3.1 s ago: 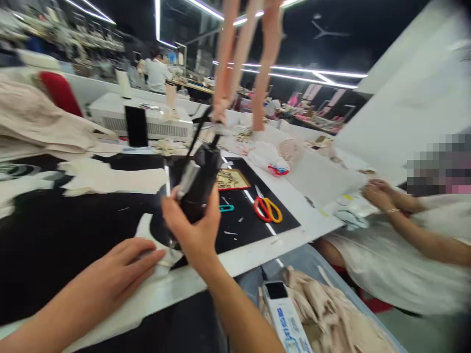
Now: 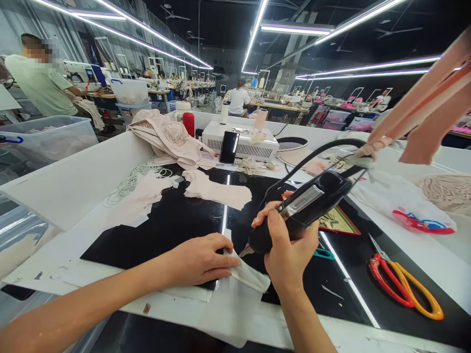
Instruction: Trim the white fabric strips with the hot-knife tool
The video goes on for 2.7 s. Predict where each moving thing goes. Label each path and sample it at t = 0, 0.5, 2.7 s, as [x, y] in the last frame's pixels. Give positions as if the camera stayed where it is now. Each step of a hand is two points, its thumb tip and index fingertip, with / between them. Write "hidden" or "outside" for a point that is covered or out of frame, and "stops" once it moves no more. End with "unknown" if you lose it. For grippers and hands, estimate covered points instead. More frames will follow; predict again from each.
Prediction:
black hot-knife tool: [302, 210] [293, 206] [275, 184]
white fabric piece: [237, 282] [236, 282] [227, 283]
left hand: [231, 274]/[240, 265] [230, 273]/[239, 264] [235, 255]/[229, 242]
right hand: [269, 208]/[285, 198] [262, 202]/[280, 193] [297, 236]/[287, 229]

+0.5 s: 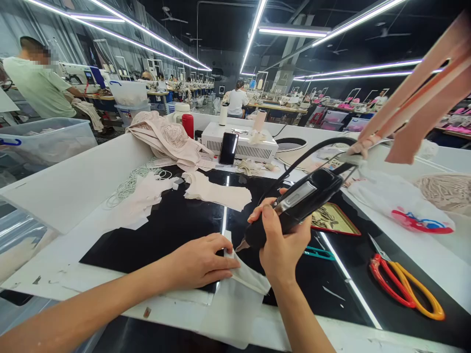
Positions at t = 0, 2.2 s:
black hot-knife tool: [294, 207] [276, 185]
white fabric piece: [237, 284] [228, 285]
left hand: [231, 275]/[240, 266] [236, 257]/[230, 243]
right hand: [263, 204]/[280, 194] [298, 237]/[288, 230]

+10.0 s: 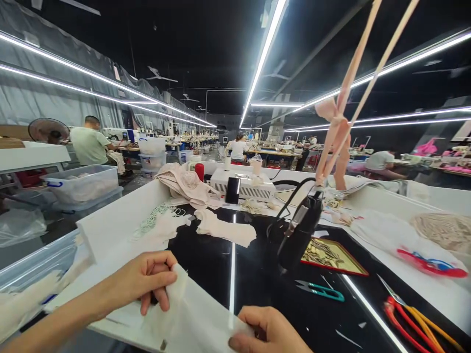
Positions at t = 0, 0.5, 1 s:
white fabric piece: [193, 319] [223, 226] [225, 228]
left hand: [185, 273]/[174, 277] [205, 214]/[204, 216] [208, 220]/[207, 225]
right hand: [228, 332]/[235, 337] [245, 222]/[238, 220] [253, 243]/[241, 239]

